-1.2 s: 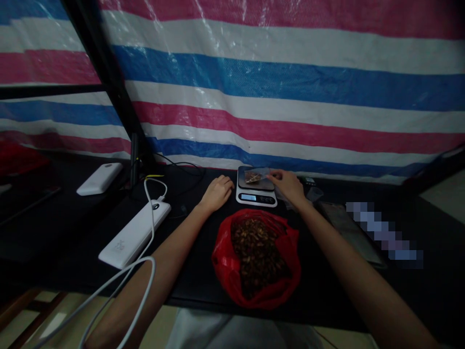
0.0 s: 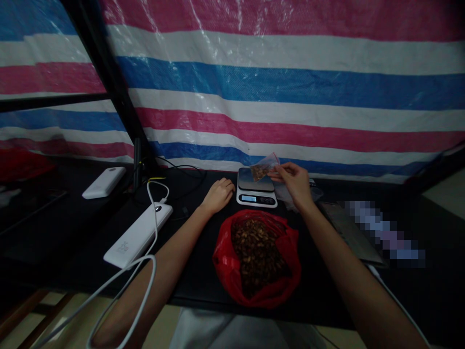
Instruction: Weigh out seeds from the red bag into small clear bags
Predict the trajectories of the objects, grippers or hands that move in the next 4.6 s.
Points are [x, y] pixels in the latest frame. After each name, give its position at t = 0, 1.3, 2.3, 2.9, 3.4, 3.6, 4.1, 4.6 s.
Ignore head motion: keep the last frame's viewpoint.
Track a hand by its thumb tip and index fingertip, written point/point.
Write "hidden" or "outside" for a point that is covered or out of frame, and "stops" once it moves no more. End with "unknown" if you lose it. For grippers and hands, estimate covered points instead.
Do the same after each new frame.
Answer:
small clear bag of seeds: [264, 169] [269, 168] [262, 171] [255, 178] stops
left hand: [232, 191]/[234, 193] [277, 216]/[278, 206] [281, 219]/[277, 209] [259, 222]/[252, 214] [245, 214]/[241, 223] [240, 206]/[237, 215] [239, 205]/[241, 202] [240, 209]/[242, 214]
right hand: [273, 165]/[276, 169] [276, 165]/[278, 170] [271, 171]/[272, 174] [267, 176]/[268, 178] [366, 217]/[359, 213] [386, 235]/[378, 231] [322, 197]/[328, 184] [315, 184]/[312, 178]

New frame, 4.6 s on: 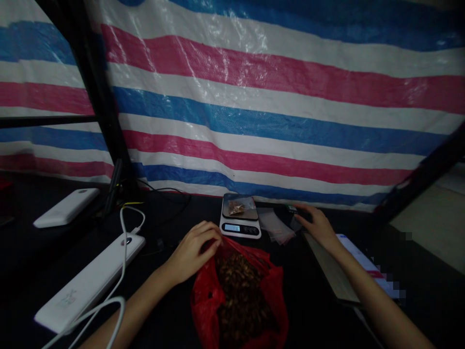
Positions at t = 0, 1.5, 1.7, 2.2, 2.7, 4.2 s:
left hand: [220, 243]/[223, 248] [239, 216]/[242, 203] stops
right hand: [296, 214]/[293, 206] [247, 207]/[244, 206] [249, 209]/[245, 206] [248, 210]/[245, 208] [248, 210]/[244, 211] [251, 210]/[247, 212]

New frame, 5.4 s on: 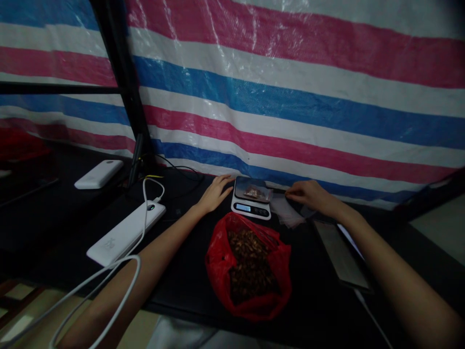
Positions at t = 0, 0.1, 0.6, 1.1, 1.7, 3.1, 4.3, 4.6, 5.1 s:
small clear bag of seeds: [256, 192] [256, 192] [256, 192] [256, 192] [256, 192] [256, 192] [256, 192] [267, 193] [266, 194]
left hand: [233, 188]/[235, 180] [230, 186]/[234, 181] [228, 186]/[232, 189] [229, 189]/[232, 191] [230, 190]/[233, 193] [231, 192]/[232, 195] [244, 191]/[247, 185] [267, 205]/[274, 188] [271, 205]/[276, 189]
right hand: [287, 196]/[284, 198] [283, 203]/[279, 205] [255, 259]/[248, 262] [257, 260]/[248, 263] [260, 243]/[255, 242] [278, 196]/[276, 195] [250, 262]/[247, 261] [253, 266]/[249, 261] [253, 265]/[250, 263]

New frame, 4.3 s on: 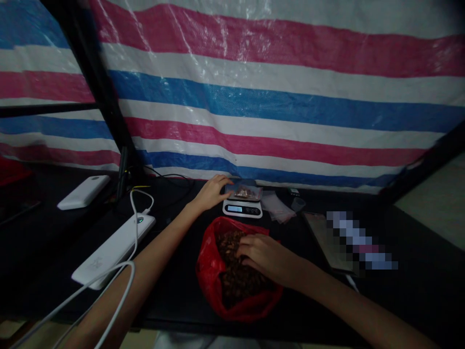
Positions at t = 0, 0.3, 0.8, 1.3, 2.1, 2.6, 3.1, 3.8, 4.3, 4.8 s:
small clear bag of seeds: [245, 192] [256, 191] [257, 192] [245, 176] [238, 183] [239, 182] [235, 181] [235, 181] [248, 188] [241, 192]
left hand: [233, 192]/[235, 186] [257, 203]/[263, 186] [261, 203]/[265, 187] [251, 169]/[254, 162] [248, 185]/[251, 173] [247, 185]/[249, 173] [245, 183]/[247, 171] [243, 182]/[246, 171] [253, 199]/[255, 184] [229, 183]/[232, 178]
right hand: [243, 263]/[240, 262] [245, 266]/[242, 262] [246, 265]/[243, 263] [245, 262]/[242, 261] [247, 269]/[245, 266] [249, 262]/[244, 260] [267, 214]/[261, 204] [264, 218]/[256, 211] [242, 275]/[230, 272] [244, 264]/[233, 263]

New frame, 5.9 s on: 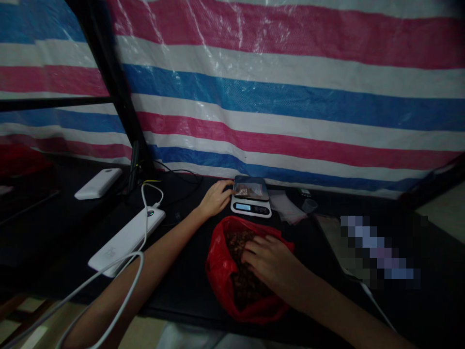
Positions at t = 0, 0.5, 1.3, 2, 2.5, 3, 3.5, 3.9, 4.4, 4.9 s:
small clear bag of seeds: [248, 190] [248, 190] [247, 205] [232, 203] [233, 207] [233, 210] [244, 219] [247, 221] [248, 222] [252, 223]
left hand: [228, 195]/[235, 194] [229, 196]/[235, 197] [244, 198]/[245, 198] [231, 188]/[231, 193] [232, 190]/[231, 195] [232, 191]/[232, 195] [242, 199]/[243, 204] [244, 202]/[244, 205] [243, 202]/[242, 205] [249, 206]/[248, 207]
right hand: [249, 263]/[244, 263] [264, 194]/[269, 192] [254, 199]/[253, 198] [332, 204]/[324, 206] [331, 218]/[322, 216] [330, 202]/[320, 197] [257, 212]/[255, 223] [261, 212]/[257, 220] [262, 213]/[256, 218] [264, 212]/[261, 220]

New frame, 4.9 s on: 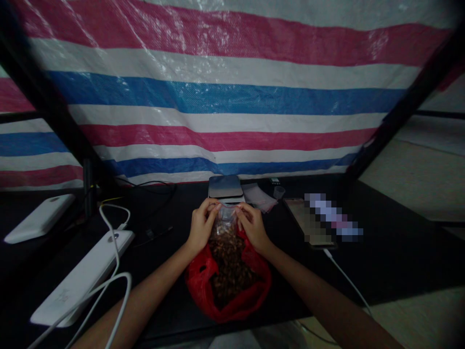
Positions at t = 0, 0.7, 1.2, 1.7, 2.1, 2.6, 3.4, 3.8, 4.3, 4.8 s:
small clear bag of seeds: [226, 221] [225, 222] [225, 229] [229, 228] [228, 227] [226, 222] [194, 203] [179, 194] stops
left hand: [220, 206]/[221, 206] [221, 206]/[221, 209] [226, 212]/[227, 214] [227, 212]/[228, 213] [225, 212]/[226, 213] [218, 204]/[220, 204] [189, 196]/[195, 189] [199, 204]/[204, 204] [201, 205]/[204, 206] [201, 206]/[205, 208]
right hand: [234, 208]/[233, 216] [234, 210]/[231, 217] [229, 215]/[227, 220] [232, 213]/[229, 220] [234, 211]/[230, 217] [246, 202]/[235, 210] [269, 194]/[267, 186] [259, 203]/[258, 204] [259, 204]/[256, 204] [256, 205]/[255, 205]

